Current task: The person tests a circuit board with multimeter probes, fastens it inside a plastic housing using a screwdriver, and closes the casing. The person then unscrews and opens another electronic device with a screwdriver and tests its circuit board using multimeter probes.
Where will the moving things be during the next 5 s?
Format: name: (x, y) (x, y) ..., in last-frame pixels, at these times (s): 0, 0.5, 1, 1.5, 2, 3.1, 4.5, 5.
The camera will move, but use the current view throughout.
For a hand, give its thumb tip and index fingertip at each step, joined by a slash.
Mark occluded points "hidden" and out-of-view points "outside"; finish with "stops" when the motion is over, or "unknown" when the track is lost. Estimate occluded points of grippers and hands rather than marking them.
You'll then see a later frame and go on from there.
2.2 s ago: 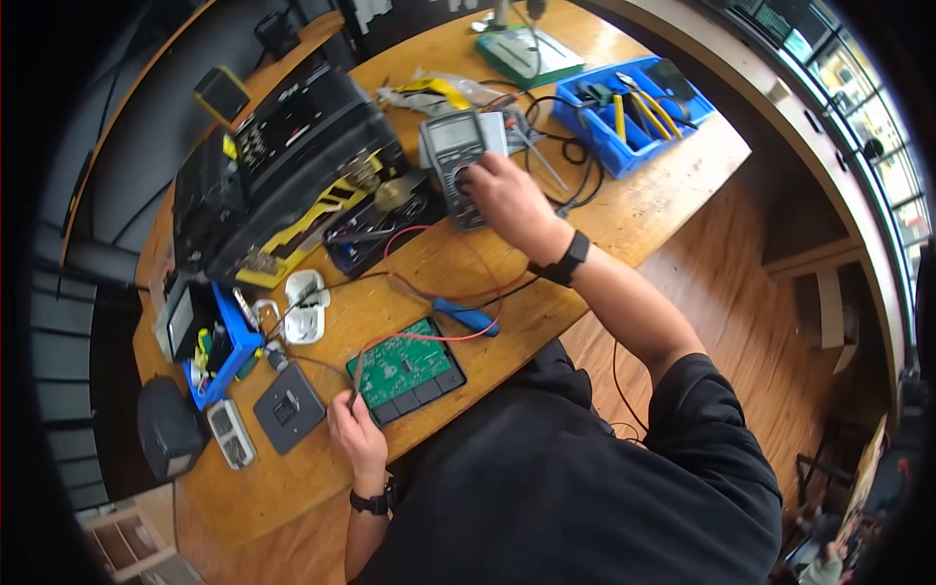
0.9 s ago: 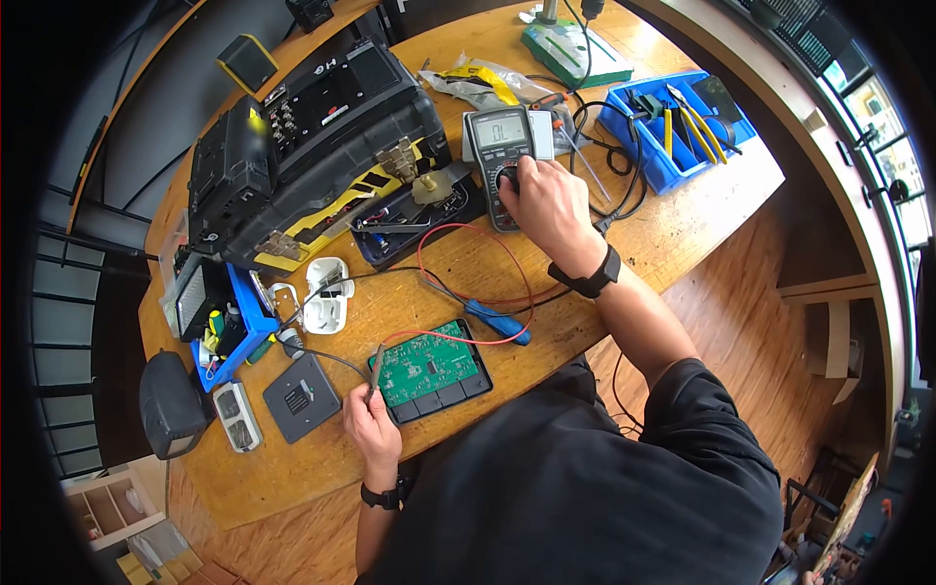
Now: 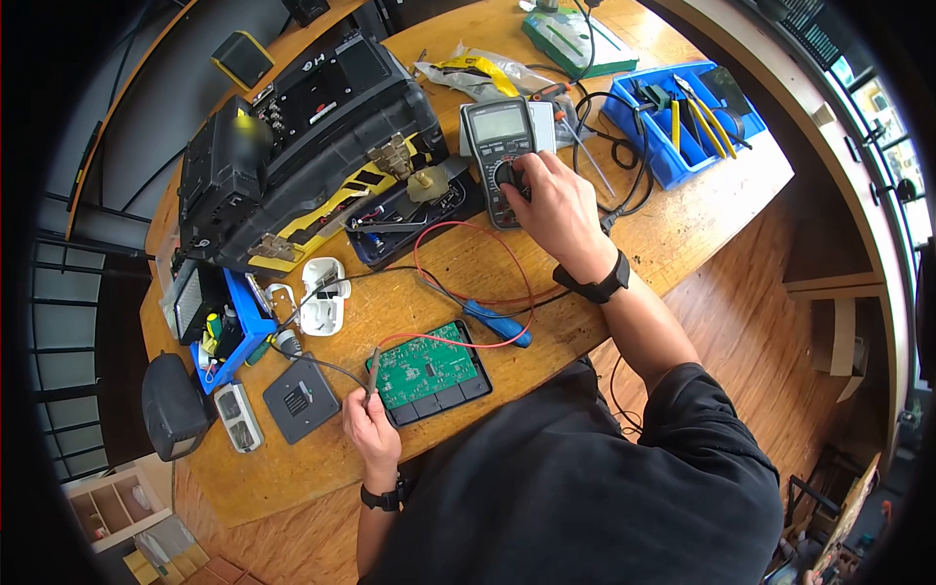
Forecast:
black multimeter probe: (369, 395) (368, 395) (367, 395) (368, 395) (362, 402) (339, 391) hidden (357, 391)
red-tipped multimeter probe: (373, 373) (373, 372) (373, 372) (374, 373) (367, 378) (429, 348) stops
left hand: (372, 394)/(371, 393) (372, 394)/(371, 395) (372, 395)/(370, 394) (371, 394)/(369, 391) (366, 400)/(366, 399) (358, 380)/(346, 371) unknown
right hand: (507, 187)/(519, 171) (513, 189)/(515, 169) (528, 188)/(511, 170) (530, 187)/(512, 181) (527, 193)/(503, 177) (418, 361)/(416, 351) (429, 361)/(427, 348) (429, 362)/(426, 349)

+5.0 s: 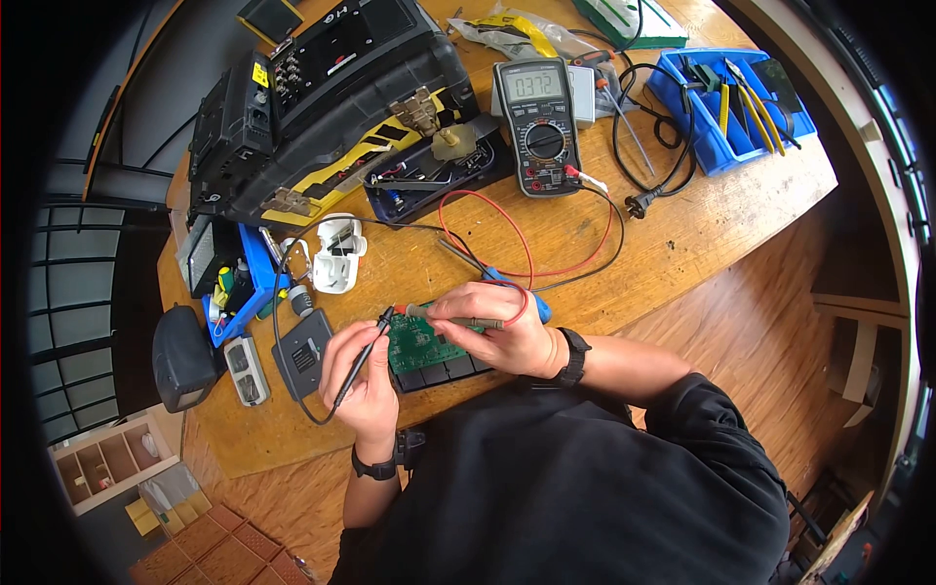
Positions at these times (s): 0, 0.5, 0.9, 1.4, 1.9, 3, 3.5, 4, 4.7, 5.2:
black multimeter probe: (361, 355) hidden hidden hidden (364, 356) (368, 356) (352, 361) (383, 369) stops
red-tipped multimeter probe: (446, 316) (446, 317) (446, 318) (446, 317) (446, 317) (446, 316) (438, 331) (409, 349) (401, 353) (394, 349)
right hand: (438, 332)/(436, 318) (438, 332)/(436, 320) (437, 332)/(436, 320) (438, 332)/(436, 320) (437, 332)/(435, 320) (438, 330)/(436, 318) (424, 351)/(422, 335) (465, 384)/(453, 361) (545, 152)/(541, 140) (496, 278)/(499, 264)

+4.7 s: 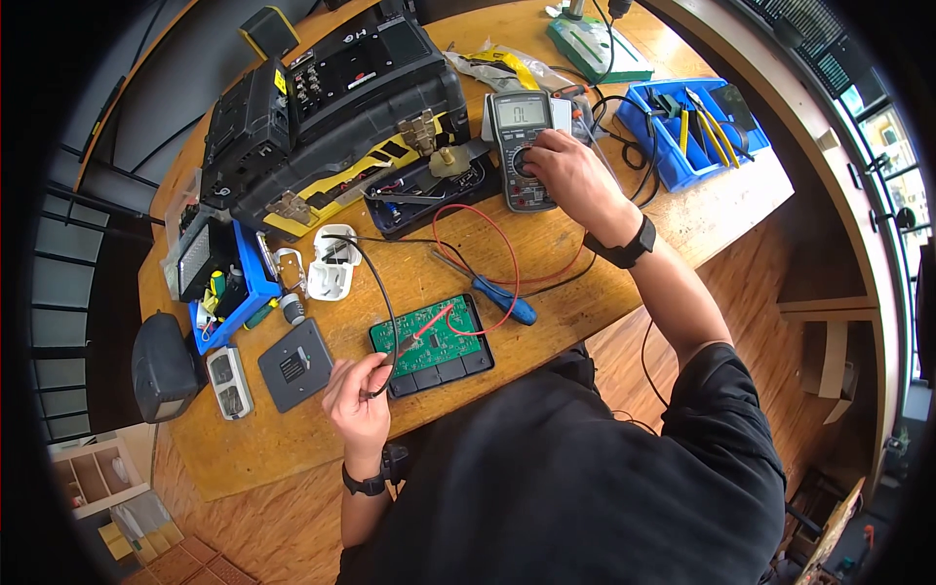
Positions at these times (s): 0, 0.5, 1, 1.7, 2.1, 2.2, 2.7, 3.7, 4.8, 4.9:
black multimeter probe: (383, 369) (379, 369) (394, 349) (352, 346) (351, 348) (351, 348) (353, 347) (353, 349) stops
red-tipped multimeter probe: (401, 350) (393, 347) (436, 320) (436, 309) stops
left hand: (387, 363)/(377, 357) (386, 361)/(375, 353) (396, 347)/(390, 326) (358, 336)/(355, 328) stops
right hand: (530, 171)/(526, 161) (495, 270)/(498, 258) (420, 330)/(416, 324) (431, 321)/(425, 309) stops

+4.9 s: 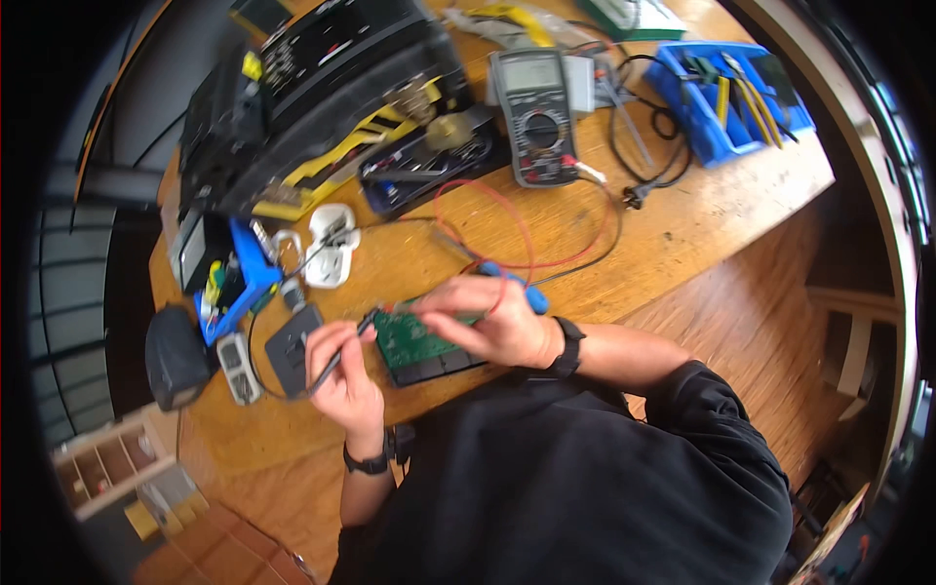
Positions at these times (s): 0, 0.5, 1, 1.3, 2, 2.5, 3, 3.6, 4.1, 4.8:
black multimeter probe: (339, 352) (350, 365) (376, 366) (384, 358) (391, 358) (390, 354) (390, 354) (393, 367) (385, 358) (392, 362)
red-tipped multimeter probe: (436, 309) (453, 301) (481, 328) (492, 325) (481, 334) (489, 328) stops
left hand: (347, 337)/(348, 328) (374, 358)/(355, 354) (400, 361)/(381, 355) (409, 350)/(394, 345) (412, 349)/(395, 346) (412, 348)/(399, 341) (412, 346)/(401, 340) (417, 354)/(403, 352) (410, 346)/(399, 342) (420, 349)/(405, 342)
right hand: (427, 324)/(422, 310) (425, 312)/(415, 287) (452, 334)/(453, 326) (458, 329)/(461, 323) (454, 339)/(457, 332) (455, 334)/(460, 330) (457, 337)/(460, 332) (455, 338)/(460, 333) (457, 338)/(461, 334) (455, 331)/(459, 327)

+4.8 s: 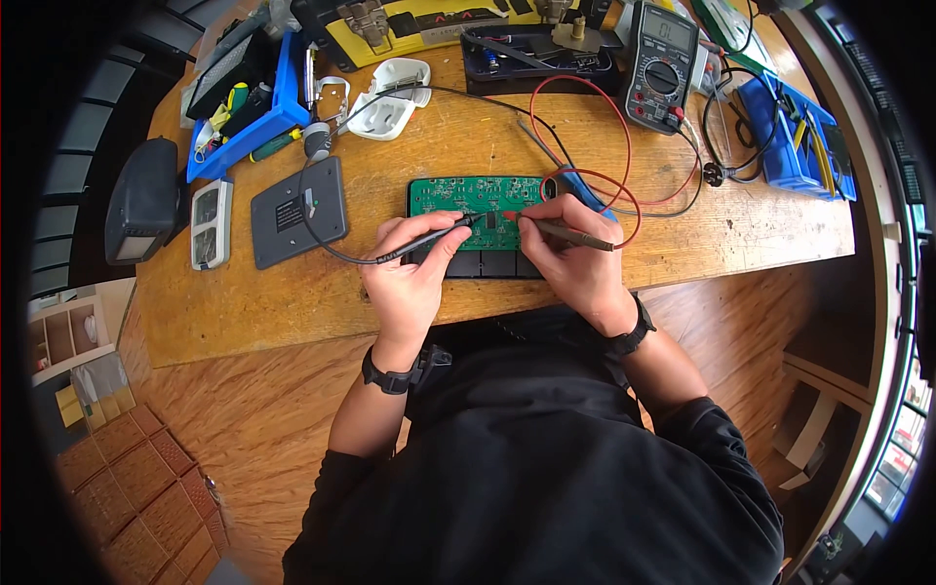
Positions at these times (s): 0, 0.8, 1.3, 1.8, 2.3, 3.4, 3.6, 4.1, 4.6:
black multimeter probe: (424, 240) (422, 242) (426, 245) (430, 248) (428, 251) (443, 250) (439, 261) (444, 260) (441, 267)
red-tipped multimeter probe: (562, 231) (551, 261) (591, 232) (592, 258) (568, 263) (583, 252) (574, 256) (568, 266) (567, 265)
left hand: (465, 235)/(451, 220) (463, 233)/(448, 222) (460, 238)/(445, 224) (468, 244)/(456, 231) (465, 247)/(454, 237) (475, 247)/(465, 234) (481, 251)/(470, 236) (483, 258)/(472, 239) (475, 263)/(458, 243)
right hand: (521, 223)/(530, 219) (519, 243)/(528, 238) (554, 209)/(556, 195) (550, 243)/(555, 235) (529, 251)/(536, 245) (546, 239)/(551, 237) (541, 243)/(546, 234) (531, 262)/(537, 245) (531, 263)/(538, 246)

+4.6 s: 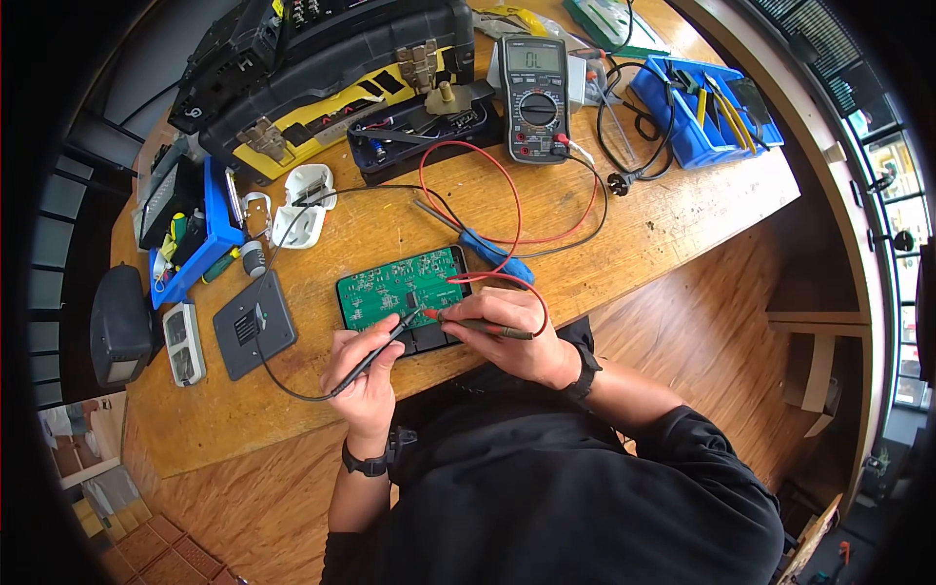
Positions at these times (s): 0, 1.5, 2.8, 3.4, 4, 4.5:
black multimeter probe: (373, 355) (375, 349) (313, 351) (321, 347) stops
red-tipped multimeter probe: (481, 326) (490, 317) (412, 320) (406, 325) stops
left hand: (402, 344)/(381, 331) (405, 333)/(395, 326) (332, 338)/(325, 329) stops
right hand: (448, 333)/(448, 317) (457, 317)/(461, 309) (381, 329)/(388, 320) stops

